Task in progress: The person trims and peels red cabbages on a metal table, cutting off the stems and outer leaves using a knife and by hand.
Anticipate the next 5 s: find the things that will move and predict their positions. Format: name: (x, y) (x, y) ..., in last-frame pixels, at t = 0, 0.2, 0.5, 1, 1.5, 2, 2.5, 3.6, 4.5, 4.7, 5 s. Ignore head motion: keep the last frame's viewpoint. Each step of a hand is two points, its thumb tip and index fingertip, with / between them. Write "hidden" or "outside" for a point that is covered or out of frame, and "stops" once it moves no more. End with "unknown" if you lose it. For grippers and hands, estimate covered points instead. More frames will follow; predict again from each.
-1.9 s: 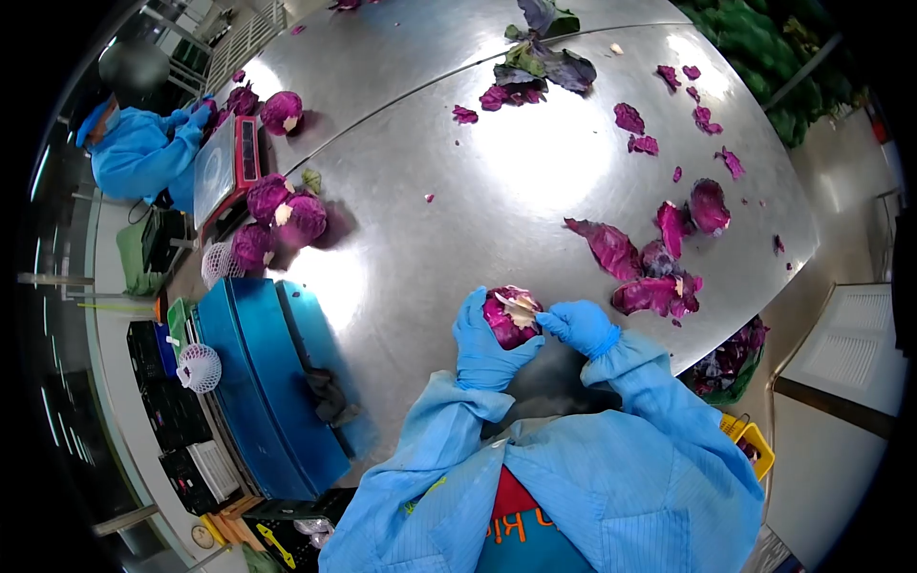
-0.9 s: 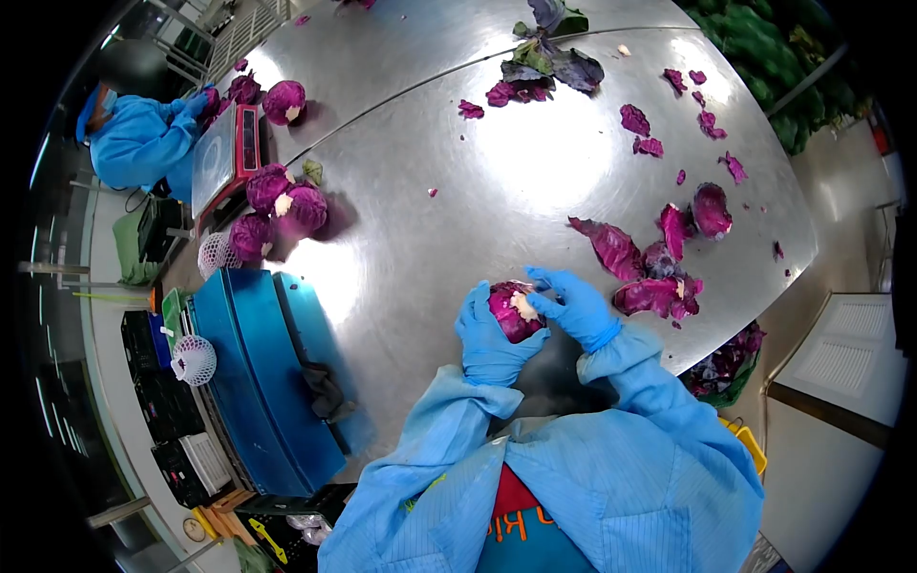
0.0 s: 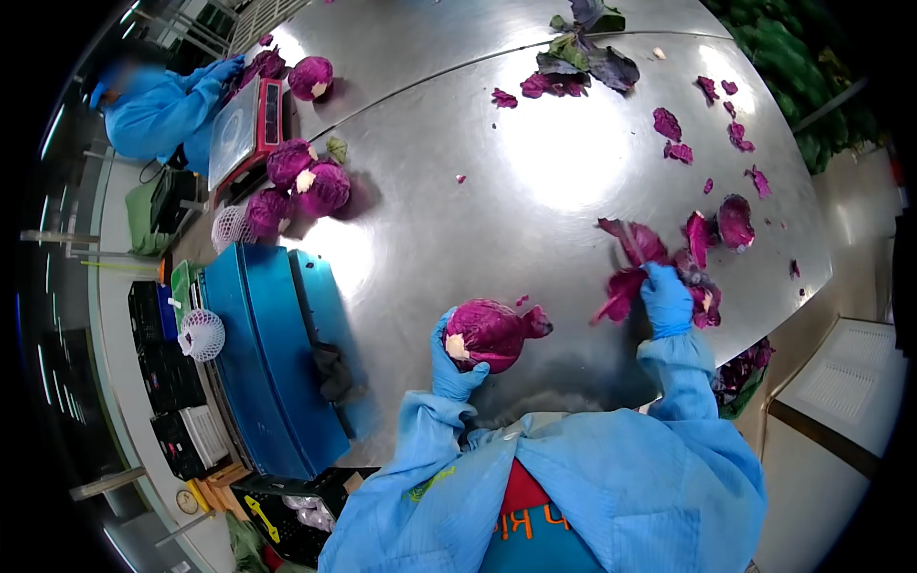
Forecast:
red cabbage head: (484, 335) (491, 335) (499, 339) (493, 321) (482, 360) (491, 360) (475, 355) (531, 331) (532, 328) (535, 325) (542, 323)
small knife: (522, 300) (514, 305) (503, 311) (504, 303) (504, 296) (486, 322) (609, 257) (537, 333) (538, 300) (559, 280) (519, 281)
purple cabbage leaf with white rib: (620, 292) (633, 278) stops
small purple leaf piece: hidden hidden hidden (579, 332) (611, 304) (611, 304) (611, 304) (611, 304) (611, 304) (611, 304) hidden
large purple cabbage leaf: hidden hidden hidden hidden hidden hidden (566, 285) (640, 227) stops
left hand: (493, 365)/(449, 316) (502, 367)/(457, 312) (514, 377)/(474, 311) (500, 343)/(460, 301) (466, 387)/(440, 339) (498, 367)/(444, 341) (432, 372)/(471, 339) (542, 364)/(499, 301) (544, 348)/(500, 295) (550, 352)/(514, 290) (562, 345)/(538, 301)
right hand: (644, 278)/(644, 260) (599, 292)/(598, 268) (530, 351)/(523, 322) (590, 340)/(596, 332) (503, 341)/(504, 311) (508, 333)/(512, 325) (599, 268)/(591, 279) (560, 347)/(575, 348) (551, 321)/(567, 330) (552, 319)/(567, 300) (536, 323)/(542, 304)

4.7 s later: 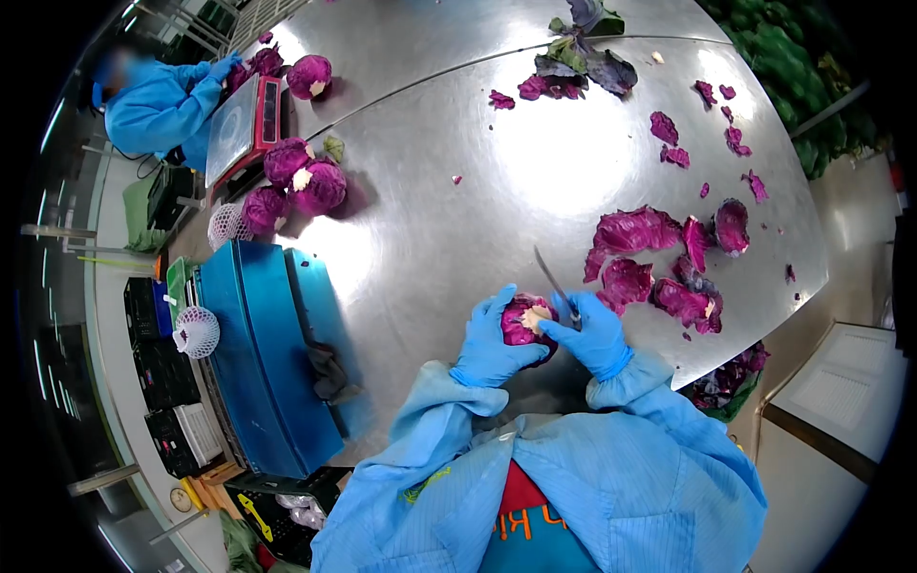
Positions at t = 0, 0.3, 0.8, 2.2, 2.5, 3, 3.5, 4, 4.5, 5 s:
red cabbage head: (529, 327) (536, 325) (535, 326) (483, 374) (488, 372) (466, 369) (470, 349) (477, 348) (478, 349) (498, 347)
small knife: (553, 282) (513, 283) (525, 270) hidden hidden (516, 300) (494, 313) (526, 311) (518, 316) (587, 254)
oval purple leaf piece: hidden hidden hidden hidden (527, 287) (595, 158) stops
left hand: (544, 353)/(508, 292) (555, 347)/(532, 303) (548, 350)/(522, 289) (478, 370)/(476, 353) (497, 373)/(460, 340) (440, 378)/(451, 356) (452, 365)/(455, 334) (483, 382)/(441, 324) (487, 377)/(443, 323) (446, 352)/(484, 328)
right hand: (545, 321)/(560, 302) (530, 324)/(536, 306) (540, 308)/(546, 302) (494, 356)/(492, 337) (538, 285)/(542, 272) (514, 340)/(510, 335) (508, 351)/(513, 323) (502, 327)/(506, 304) (501, 329)/(507, 316) (560, 280)/(560, 281)

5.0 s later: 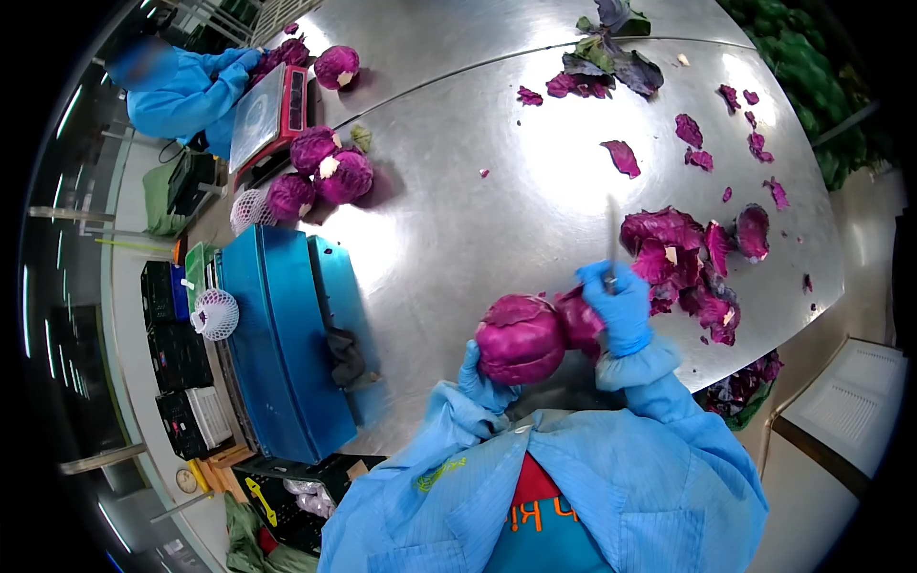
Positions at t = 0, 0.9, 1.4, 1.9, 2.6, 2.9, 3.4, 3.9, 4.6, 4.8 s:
red cabbage head: (520, 340) (537, 325) (535, 319) (542, 317) (547, 321) (546, 314) (509, 336) (519, 339) (515, 333) (503, 351)
small knife: (612, 251) (538, 338) (528, 322) (531, 309) (532, 275) (518, 294) (662, 218) (505, 319) (649, 276) (638, 270)
long purple cabbage leaf: (579, 319) (633, 216) stops
broad purple cabbage leaf: hidden hidden hidden hidden hidden hidden hidden hidden (622, 293) (613, 264)
left hand: (468, 342)/(506, 320) (555, 358)/(504, 299) (550, 353)/(507, 298) (552, 344)/(522, 300) (562, 349)/(521, 286) (549, 320)/(538, 306) (525, 352)/(491, 299) (523, 374)/(519, 309) (527, 367)/(503, 293) (511, 381)/(487, 310)
right hand: (584, 276)/(585, 277) (558, 356)/(576, 356) (550, 337)/(564, 335) (553, 332)/(564, 330) (550, 313)/(552, 295) (539, 324)/(551, 315) (664, 247)/(680, 215) (536, 347)/(528, 320) (630, 315)/(637, 300) (607, 298)/(609, 277)

